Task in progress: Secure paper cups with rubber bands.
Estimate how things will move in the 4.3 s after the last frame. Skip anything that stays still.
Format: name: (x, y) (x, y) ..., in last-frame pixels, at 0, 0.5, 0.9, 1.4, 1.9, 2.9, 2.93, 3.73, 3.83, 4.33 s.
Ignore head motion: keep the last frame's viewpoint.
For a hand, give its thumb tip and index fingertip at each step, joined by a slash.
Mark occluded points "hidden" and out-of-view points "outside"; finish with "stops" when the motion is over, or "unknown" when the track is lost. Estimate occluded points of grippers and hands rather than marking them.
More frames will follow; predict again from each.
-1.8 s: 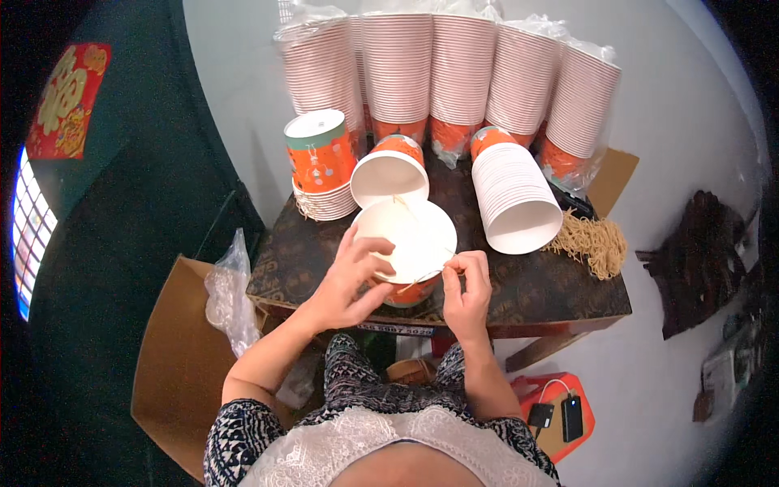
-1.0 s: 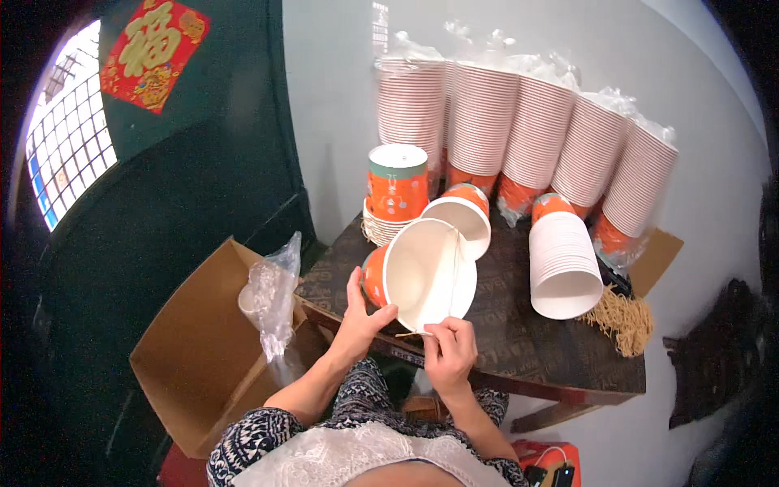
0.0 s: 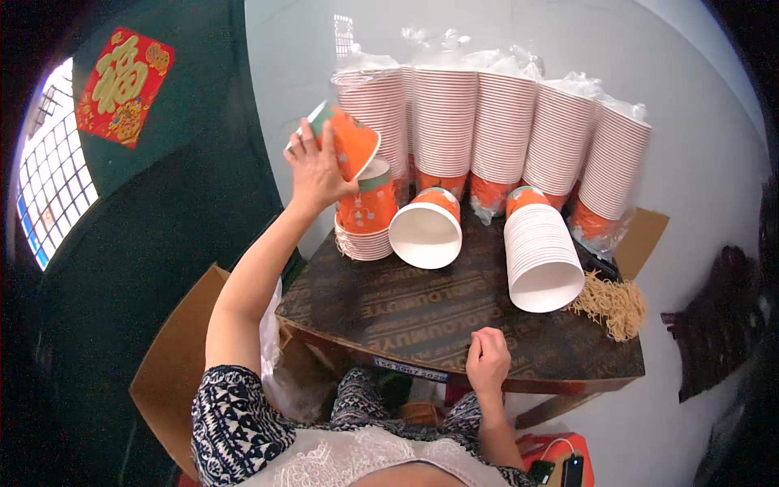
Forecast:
orange paper bucket with twine handle: (338, 141) (366, 183) (369, 192) stops
orange paper bucket: (426, 233) (426, 233) (426, 233) (426, 233) (447, 240) (455, 267) (456, 267) (456, 265) (450, 265) (447, 258)
orange paper bucket: (433, 205) (433, 205) (433, 205) (433, 205) (433, 205) (466, 232) (467, 232) (466, 223) (462, 218) (458, 222)
left hand: (352, 180)/(326, 123) (369, 214)/(381, 167) (380, 217)/(380, 170) (387, 214)/(385, 183) (419, 221)/(421, 216) (416, 259)/(409, 261) (417, 259)/(410, 262) (420, 267)/(416, 259) (418, 266)/(418, 259) (410, 258)/(410, 245)
right hand: (477, 338)/(477, 336) (471, 340)/(473, 341) (470, 340)/(472, 341) (469, 339)/(471, 340) (468, 341)/(471, 343) (477, 287)/(487, 293) (479, 287)/(489, 293) (477, 295)/(483, 285) (475, 295)/(481, 278) (462, 293)/(473, 277)

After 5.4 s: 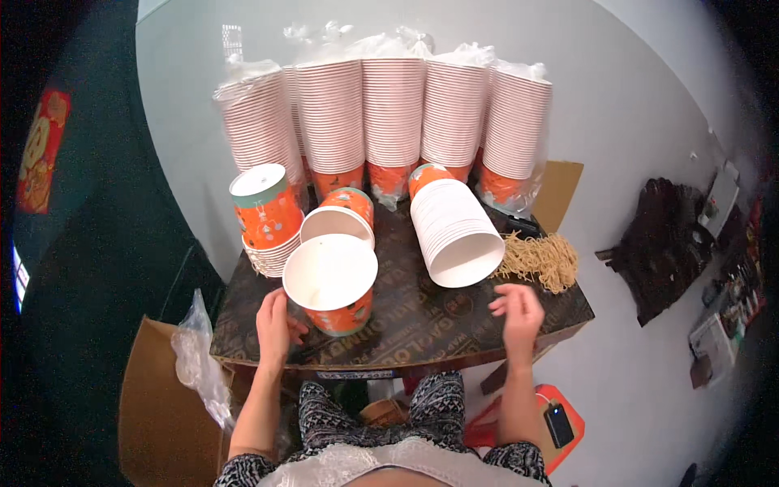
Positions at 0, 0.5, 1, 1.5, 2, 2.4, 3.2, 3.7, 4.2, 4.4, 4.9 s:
piece of tan twine: hidden hidden hidden hidden (485, 251) (365, 348) (368, 350) (394, 343) (393, 334) (383, 334) (396, 336)
left hand: (283, 293)/(294, 293) (290, 324)/(297, 325) (290, 325)/(298, 328) (294, 325)/(300, 329) (299, 329)/(303, 331) (359, 350)/(360, 338) (359, 352)/(359, 350) (340, 317)/(335, 311) (317, 308)/(322, 301) (312, 312)/(317, 306) (294, 297)/(301, 286)
right hand: (514, 291)/(503, 291) (569, 287)/(566, 287) (550, 265)/(549, 266) (528, 237)/(532, 244) (484, 220)/(479, 224) (371, 345)/(371, 340) (373, 344)/(367, 330) (381, 334)/(380, 338) (383, 320)/(383, 325) (372, 322)/(374, 327) (389, 310)/(388, 303)

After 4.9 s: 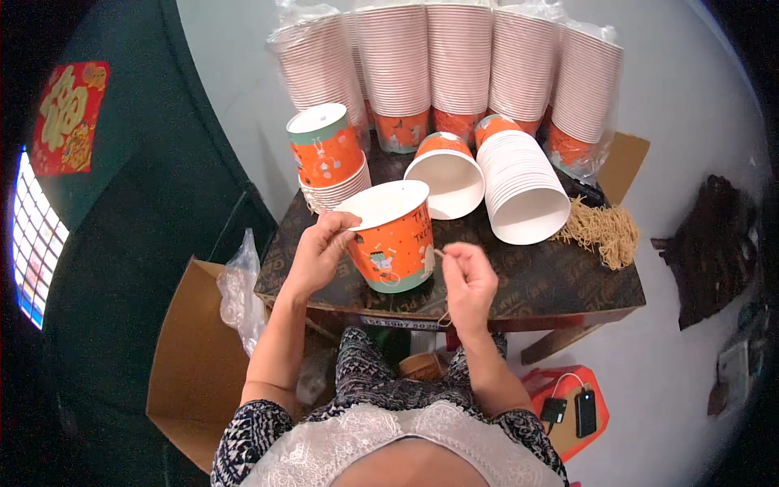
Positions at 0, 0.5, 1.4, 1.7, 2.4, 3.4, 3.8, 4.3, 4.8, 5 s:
orange paper bucket: (388, 236) (393, 230) (410, 224) (404, 229) (389, 237) stops
piece of tan twine: (450, 286) (452, 260) (456, 246) (447, 268) (441, 289) (442, 292) (443, 294) (438, 287) (435, 300) (430, 300)
left hand: (348, 236)/(357, 225) (353, 213)/(361, 210) (365, 201)/(374, 199) (372, 215)/(383, 208) (377, 262)/(384, 254) (403, 267)/(398, 270) (395, 246)/(398, 249) (415, 251)/(403, 252) (396, 246)/(390, 245) (383, 237)/(376, 235)
right hand: (446, 257)/(446, 250) (448, 206)/(441, 187) (443, 197)/(438, 177) (423, 215)/(423, 193) (415, 257)/(424, 237) unknown

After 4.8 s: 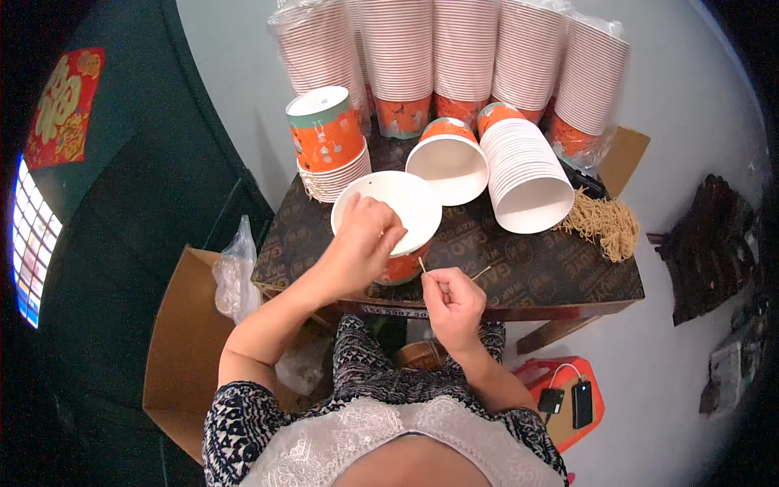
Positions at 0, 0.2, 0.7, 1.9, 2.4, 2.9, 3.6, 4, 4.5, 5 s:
piece of tan twine: (438, 290) (433, 290) (430, 286) (430, 288) (417, 291) (427, 280) (426, 276) (426, 276) (427, 268) (432, 266)
left hand: (400, 234)/(394, 233) (386, 224)/(379, 222) (389, 225)/(383, 225) (398, 264)/(379, 269) (399, 282)/(390, 287) (371, 260)/(364, 258) (373, 263)/(365, 262) (373, 262)/(365, 259) (400, 253)/(416, 247) (412, 250)/(409, 252)
right hand: (424, 279)/(429, 279) (418, 279)/(424, 284) (415, 275)/(422, 281) (416, 279)/(418, 278) (406, 289)/(411, 289) (414, 273)/(421, 274) (412, 271)/(421, 272) (412, 265)/(418, 267) (412, 259)/(417, 259) (420, 257)/(425, 257)

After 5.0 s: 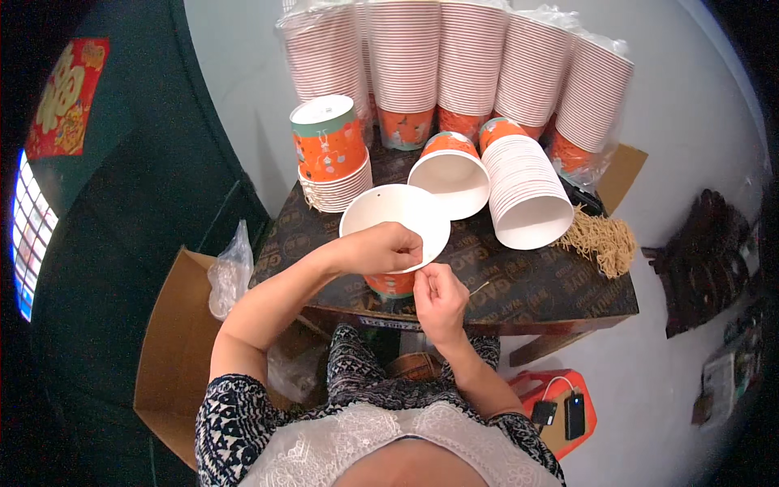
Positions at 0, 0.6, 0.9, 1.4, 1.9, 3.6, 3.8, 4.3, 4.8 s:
piece of tan twine: (431, 280) (441, 287) (462, 270) (443, 232) (435, 237) (426, 253) (427, 251) (428, 252) (426, 257)
left hand: (412, 263)/(409, 265) (417, 236)/(414, 246) (425, 242)/(424, 243) (430, 246)/(424, 246) (427, 243)/(420, 242) (405, 232)/(400, 232) (403, 228)/(398, 227) (407, 242)/(409, 235) (410, 247)/(412, 238)
right hand: (419, 270)/(424, 270) (425, 259)/(423, 263) (458, 237)/(450, 234) (455, 235)/(448, 231) (437, 244)/(440, 240) (430, 258)/(432, 255) (428, 266)/(431, 261) (431, 244)/(428, 249) (424, 243)/(418, 248)

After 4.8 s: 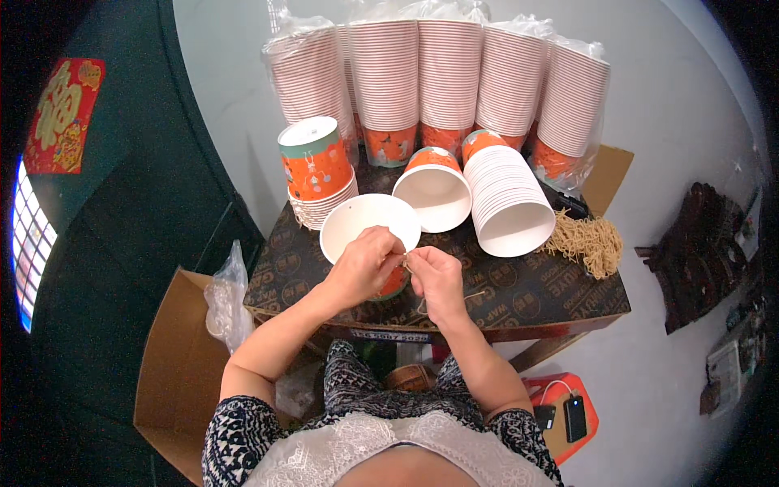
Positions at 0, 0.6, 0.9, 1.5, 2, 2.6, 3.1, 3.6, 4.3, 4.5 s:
orange paper bucket: (372, 243) (373, 244) (372, 243) (372, 244) (378, 238) (399, 244) (396, 245) (396, 245) (397, 254) (397, 254)
piece of tan twine: (411, 269) (411, 271) (412, 271) (421, 278) (455, 266) (474, 254) (454, 270) (445, 274) (451, 249) (445, 249)
left hand: (396, 260)/(397, 251) (402, 265)/(401, 260) (397, 264)/(396, 260) (377, 250)/(380, 249) (344, 262)/(346, 251) (416, 292)/(431, 261) (416, 331)/(415, 331) (386, 326)/(384, 325) (386, 292)/(385, 284) (390, 296)/(388, 282)

